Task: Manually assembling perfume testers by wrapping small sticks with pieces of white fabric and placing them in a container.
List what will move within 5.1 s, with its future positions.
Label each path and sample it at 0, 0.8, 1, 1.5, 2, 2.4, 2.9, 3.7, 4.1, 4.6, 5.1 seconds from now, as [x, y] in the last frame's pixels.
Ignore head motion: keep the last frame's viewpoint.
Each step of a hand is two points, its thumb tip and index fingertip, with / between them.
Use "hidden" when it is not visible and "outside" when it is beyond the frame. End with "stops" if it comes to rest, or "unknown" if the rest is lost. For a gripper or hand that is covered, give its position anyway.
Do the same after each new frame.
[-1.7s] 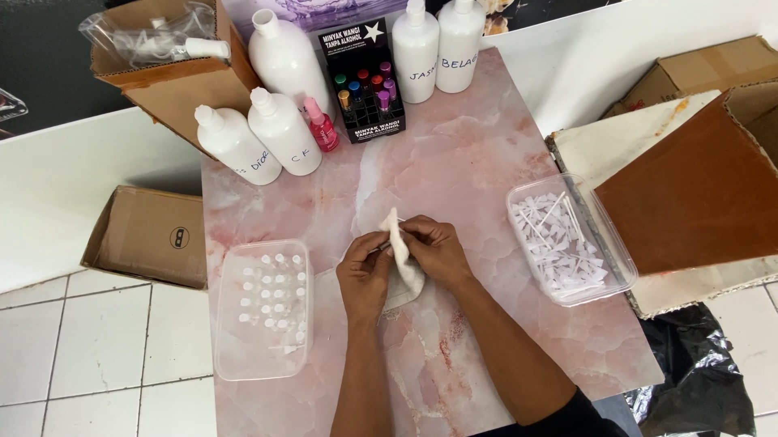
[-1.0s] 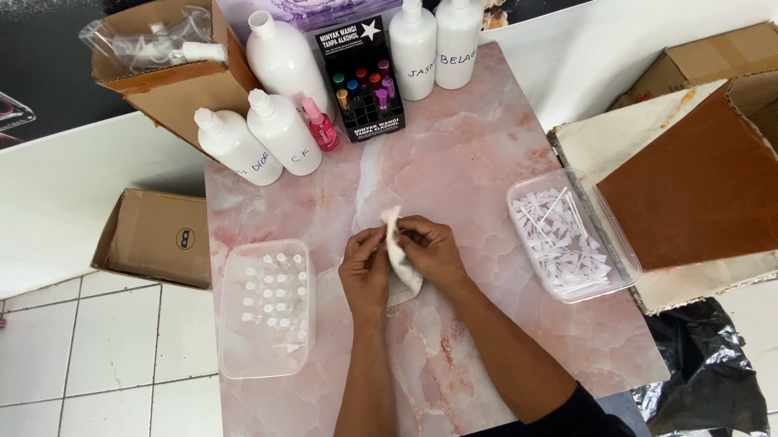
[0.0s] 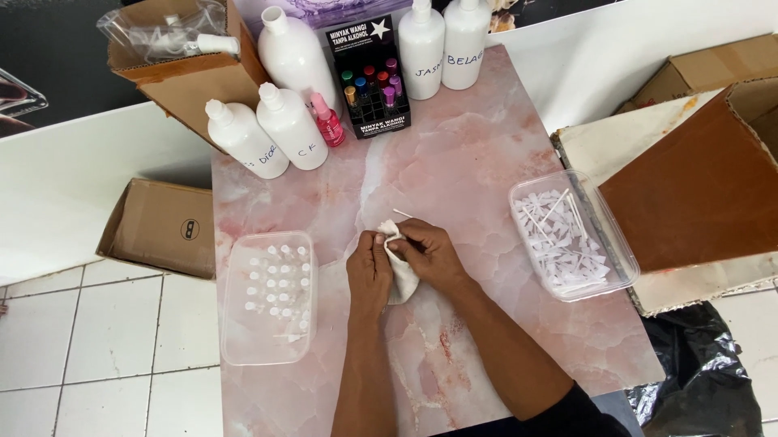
white cloth: [400, 263] [394, 268] [397, 264] [404, 258] [407, 249] [381, 247] [400, 256] [399, 263] [398, 241] [387, 244] [381, 244]
left hand: [375, 234]/[388, 246] [366, 233]/[377, 232] [373, 234]/[372, 230] [393, 241]/[390, 229] [398, 245]/[400, 226] [373, 237]/[366, 219] [376, 240]/[386, 246] [358, 237]/[375, 236] [364, 235]/[378, 234] [371, 233]/[378, 233] [367, 237]/[369, 234]
right hand: [390, 244]/[386, 239] [379, 256]/[381, 242] [384, 250]/[386, 241] [396, 233]/[394, 230] [402, 225]/[422, 213] [385, 245]/[379, 226] [396, 237]/[384, 225] [392, 246]/[388, 219] [402, 230]/[396, 211] [391, 239]/[386, 223] [394, 237]/[387, 225]

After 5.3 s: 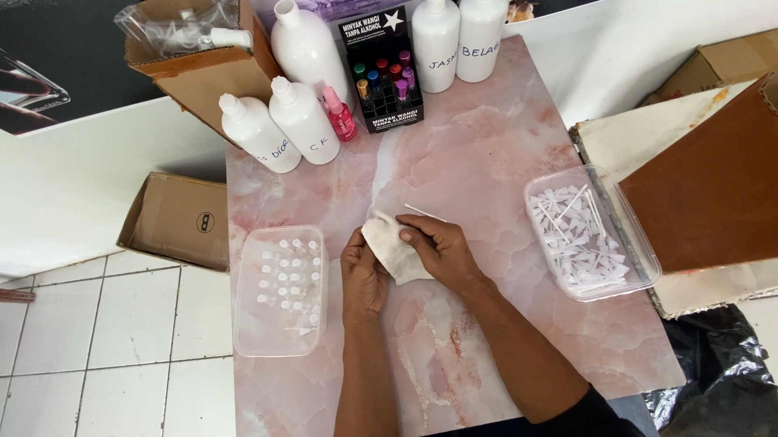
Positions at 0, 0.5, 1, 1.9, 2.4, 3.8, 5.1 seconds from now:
white cloth: [393, 248] [400, 255] [411, 263] [410, 261] [411, 258] [412, 250] [396, 242]
small clear glass vial: hidden hidden [385, 240] [389, 233] [397, 226] [391, 229] hidden
left hand: [377, 235]/[380, 230] [385, 232]/[386, 220] [386, 241]/[387, 239] [397, 238]/[383, 226] [397, 236]/[393, 223] [406, 239]/[388, 219] [365, 227]/[385, 234]
right hand: [404, 233]/[396, 222] [400, 237]/[396, 221] [401, 249]/[401, 237] [403, 240]/[400, 234] [404, 233]/[405, 240] [406, 228]/[403, 225] [408, 226]/[398, 223]

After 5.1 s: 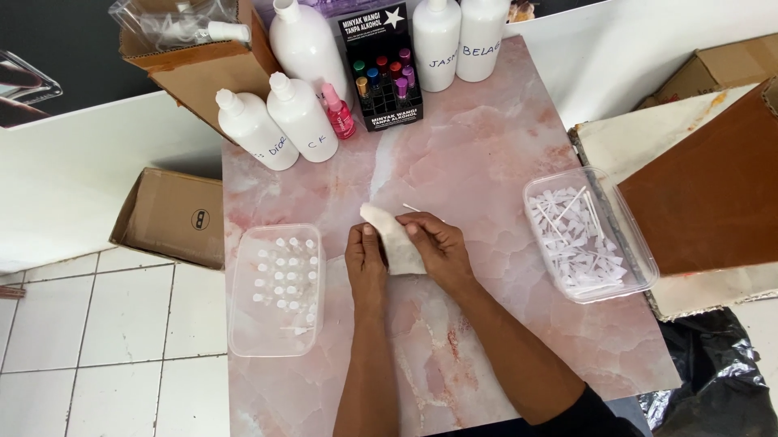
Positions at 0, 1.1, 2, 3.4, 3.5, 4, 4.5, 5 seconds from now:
white cloth: [395, 242] [410, 247] [413, 250] [407, 264] [405, 265] [404, 257] [407, 253] [412, 256]
small clear glass vial: hidden hidden [385, 222] hidden hidden [388, 227] [394, 228] [396, 235]
left hand: [363, 226]/[384, 233] [391, 236]/[393, 228] [384, 231]/[384, 228] [379, 233]/[394, 237] [377, 230]/[392, 244] [390, 233]/[392, 224] [396, 235]/[392, 219] [405, 242]/[401, 227]
right hand: [407, 225]/[397, 223] [402, 239]/[397, 217] [408, 233]/[421, 235] [403, 245]/[393, 229] [403, 248]/[392, 233] [408, 237]/[390, 223] [404, 233]/[400, 231] [409, 230]/[403, 225]

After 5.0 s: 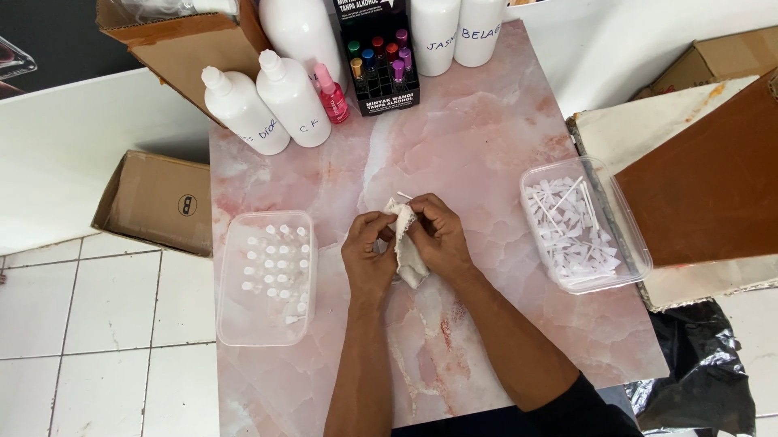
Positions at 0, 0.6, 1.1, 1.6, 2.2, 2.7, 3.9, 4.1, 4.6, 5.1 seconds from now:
small clear glass vial: [391, 223] hidden hidden [388, 221] [388, 220] [388, 219] [382, 231] [383, 226] [385, 215] [377, 218]
left hand: [400, 231]/[396, 216] [399, 228]/[395, 218] [401, 227]/[387, 203] [387, 219]/[386, 212] [374, 219]/[387, 248] [394, 226]/[385, 206] [394, 227]/[390, 212] [391, 235]/[387, 199] [399, 227]/[377, 198] [388, 225]/[374, 209]
right hand: [404, 219]/[398, 214] [409, 213]/[402, 210] [405, 219]/[389, 217] [407, 225]/[394, 221] [391, 236]/[380, 220] [401, 226]/[383, 228] [395, 225]/[391, 228] [396, 217]/[394, 226] [415, 206]/[407, 213] [389, 224]/[381, 218]

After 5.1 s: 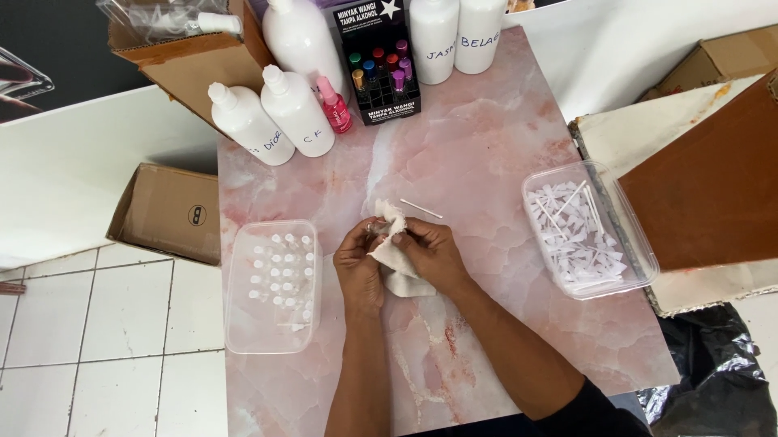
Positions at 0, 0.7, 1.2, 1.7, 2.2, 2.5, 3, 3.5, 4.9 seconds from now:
white cloth: [396, 252] [397, 255] [405, 246] [401, 252] [409, 263] [408, 248] [399, 267] [401, 272] [423, 276]
small clear glass vial: [378, 227] [372, 229] [388, 226] [378, 232] [376, 230] [379, 228] [378, 231] [381, 229] [402, 277]
left hand: [389, 234]/[375, 219] [383, 231]/[368, 218] [398, 234]/[389, 217] [395, 235]/[381, 225] [385, 230]/[374, 225] [377, 230]/[367, 227] [381, 228]/[374, 224] [381, 236]/[379, 220] [400, 282]/[401, 271]
right hand: [390, 233]/[382, 227] [400, 230]/[388, 236] [405, 222]/[402, 212] [396, 228]/[391, 215] [396, 221]/[388, 226] [414, 210]/[405, 214] [387, 245]/[387, 224] [393, 231]/[385, 233] [432, 215]/[430, 212]

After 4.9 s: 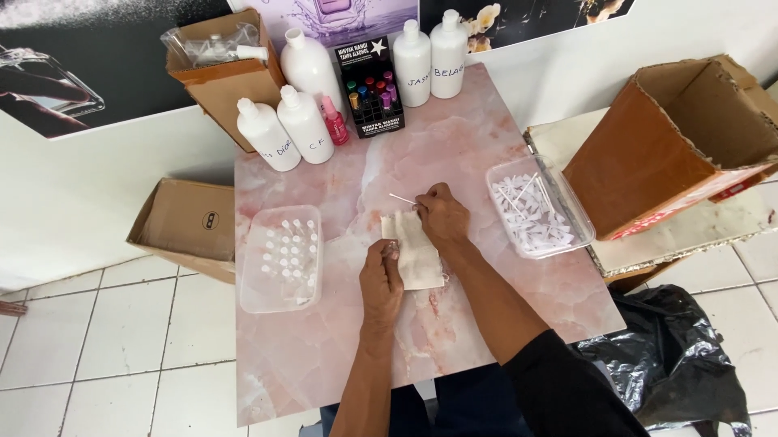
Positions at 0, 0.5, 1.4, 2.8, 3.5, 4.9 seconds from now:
small clear glass vial: [393, 248] [392, 225] [380, 233] [382, 234] [378, 232] [372, 225]
white cotton swab: [407, 200] [406, 196] [401, 224] [398, 230] [393, 227] [388, 222]
left hand: [391, 251]/[392, 243] [391, 228]/[392, 222] [388, 235]/[382, 224] [390, 239]/[384, 223] [385, 236]/[375, 220] [374, 225]/[372, 216]
right hand: [418, 205]/[416, 203] [422, 204]/[417, 201] [421, 218]/[413, 218] [413, 225]/[404, 225] [413, 226]/[403, 224] [404, 224]/[395, 226]

